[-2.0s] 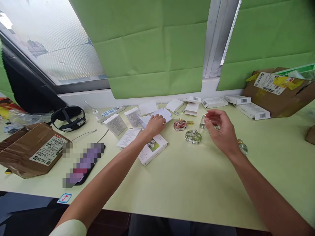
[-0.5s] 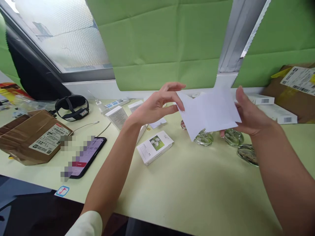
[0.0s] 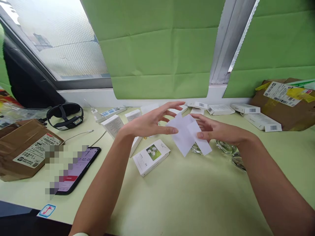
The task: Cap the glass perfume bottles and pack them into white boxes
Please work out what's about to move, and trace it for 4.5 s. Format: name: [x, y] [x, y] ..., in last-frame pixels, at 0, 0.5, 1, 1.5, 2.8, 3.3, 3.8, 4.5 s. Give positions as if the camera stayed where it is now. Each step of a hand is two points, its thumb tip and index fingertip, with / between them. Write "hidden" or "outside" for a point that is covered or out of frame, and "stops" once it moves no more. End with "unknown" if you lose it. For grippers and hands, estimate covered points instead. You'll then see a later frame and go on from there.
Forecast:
white cardboard insert: [188, 134] [190, 128] [187, 122] [189, 121] hidden [181, 117] [185, 106] [173, 121]
white perfume box with flower print: [152, 157] [152, 157] [152, 157] [152, 157] [158, 157] [170, 146] [170, 139] [174, 145]
left hand: [177, 133]/[188, 104] [179, 128]/[186, 104] [181, 122]/[184, 120] [187, 120]/[181, 124] [168, 162]/[165, 139] [172, 153]/[172, 128] [168, 138]/[156, 120] [173, 145]/[169, 129]
right hand: [197, 134]/[188, 115] [194, 136]/[188, 109] [194, 127]/[188, 109] [190, 129]/[187, 106] unknown

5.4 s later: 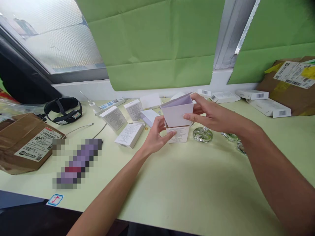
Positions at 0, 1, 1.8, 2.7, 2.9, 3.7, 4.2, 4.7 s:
white cardboard insert: [178, 112] [178, 118] [174, 121] [173, 123] [173, 123] stops
left hand: [177, 133]/[169, 121] [172, 128]/[169, 120] [172, 128]/[169, 120] [176, 130]/[171, 118] [175, 130]/[171, 118] [171, 127]/[170, 119] [172, 127]/[171, 120] [170, 131]/[171, 122]
right hand: [185, 120]/[187, 110] [183, 112]/[179, 112] [179, 122]/[179, 124] [177, 123]/[177, 127] [177, 122]/[177, 127] [178, 122]/[178, 127] [178, 124]/[182, 130] [175, 126]/[179, 132]

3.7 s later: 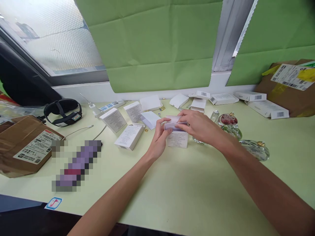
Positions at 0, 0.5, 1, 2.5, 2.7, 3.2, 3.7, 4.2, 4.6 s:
white cardboard insert: [173, 126] [172, 126] [171, 127] [167, 120] [167, 119] hidden hidden hidden hidden
white perfume box with flower print: [177, 138] [179, 139] [179, 139] [168, 128] [168, 127] [169, 136] [173, 140] [179, 137] [180, 131]
round clear glass perfume bottle: [198, 141] [198, 141] [198, 141] [198, 141] [198, 141] [203, 135] [198, 139] [200, 140] [188, 162]
left hand: [171, 129]/[170, 121] [172, 129]/[171, 122] [170, 132]/[170, 123] [162, 125]/[159, 118] [166, 126]/[165, 125] [164, 125]/[164, 127] [169, 131]/[170, 130] [174, 135]/[170, 128] [165, 120]/[165, 117]
right hand: [177, 124]/[177, 129] [178, 126]/[182, 132] [175, 128]/[178, 133] [209, 107]/[202, 103] [208, 125]/[200, 111] [200, 140]/[197, 124] [193, 144]/[190, 134] [195, 145]/[190, 134] [187, 174]/[176, 157]

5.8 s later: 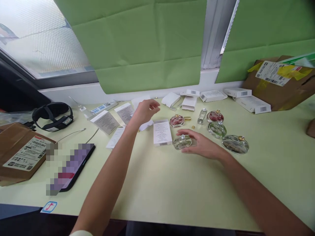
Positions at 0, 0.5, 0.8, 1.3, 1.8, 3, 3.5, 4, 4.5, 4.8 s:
small metal collar ring: [158, 109] [188, 131] [188, 135] [192, 129] [189, 133] hidden hidden hidden [174, 131] hidden
left hand: [159, 108]/[159, 107] [188, 133]/[196, 123] [189, 135]/[200, 126] [178, 146]/[193, 127] [193, 152]/[185, 138] [189, 141]/[191, 142] [182, 135]/[181, 136] [181, 136]/[179, 136] [176, 130]/[176, 131] [172, 143]/[182, 135]
right hand: [184, 150]/[178, 132] [192, 132]/[187, 124] [188, 138]/[185, 125] [193, 131]/[189, 127] [191, 134]/[186, 131] [193, 155]/[185, 129] [186, 144]/[181, 132] [186, 144]/[178, 134] stops

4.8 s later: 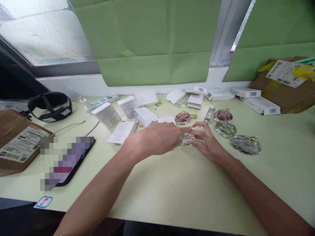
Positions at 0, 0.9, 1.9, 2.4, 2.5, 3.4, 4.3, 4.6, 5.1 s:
white perfume box with flower print: [166, 120] [166, 120] [166, 120] [166, 120] [166, 120] [166, 120] [166, 120] [169, 130] [157, 139]
round clear glass perfume bottle: [187, 139] [188, 140] [185, 139] [186, 139] [186, 139] [186, 140] [188, 138] [194, 131] [201, 127]
silver perfume cap: [184, 104] [184, 104] [178, 105] [180, 105] [188, 120] [187, 129] [189, 132] [197, 123] [208, 116]
left hand: [182, 140]/[191, 132] [179, 139]/[189, 133] [176, 109]/[181, 106] [182, 108]/[183, 104] [189, 123]/[192, 119] [191, 134]/[189, 131] [178, 118]/[170, 121] [180, 127]/[167, 122] [165, 139]/[161, 130]
right hand: [193, 141]/[186, 132] [192, 141]/[186, 133] [188, 143]/[187, 125] [188, 144]/[192, 119] [190, 143]/[196, 117] [189, 145]/[185, 127] [192, 141]/[186, 127] [197, 134]/[196, 119] [203, 130]/[209, 110]

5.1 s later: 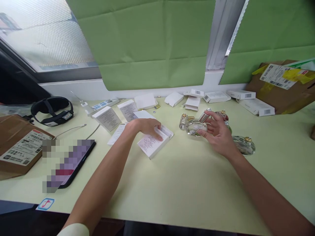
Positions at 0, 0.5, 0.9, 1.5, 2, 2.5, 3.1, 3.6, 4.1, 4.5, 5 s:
white cardboard insert: [166, 132] [182, 118] hidden hidden hidden hidden hidden hidden hidden hidden [173, 119]
white perfume box with flower print: [155, 141] [176, 127] [177, 129] stops
round clear glass perfume bottle: [197, 129] [190, 97] [187, 112] [186, 113] [182, 115] [181, 116] [180, 118] [178, 119] [179, 120] [179, 122] [179, 123]
silver perfume cap: [204, 118] [200, 76] [187, 95] [185, 98] [182, 97] [181, 103] [179, 108] [180, 112] [181, 116] [180, 117] [179, 120]
left hand: [163, 141]/[159, 132] [176, 123]/[177, 119] [179, 125]/[177, 116] [177, 126]/[176, 120] [177, 124]/[173, 119] [177, 126]/[175, 119] [176, 125]/[177, 117] [179, 123]/[177, 119] [177, 125]/[177, 119] stops
right hand: [199, 131]/[204, 113] [191, 100]/[200, 66] [188, 114]/[184, 89] [189, 116]/[182, 93] [184, 115]/[179, 91] [184, 117]/[177, 99] [185, 119]/[172, 103] [181, 119]/[174, 111] [181, 117]/[176, 116] [179, 121]/[176, 123] [179, 124]/[178, 129]

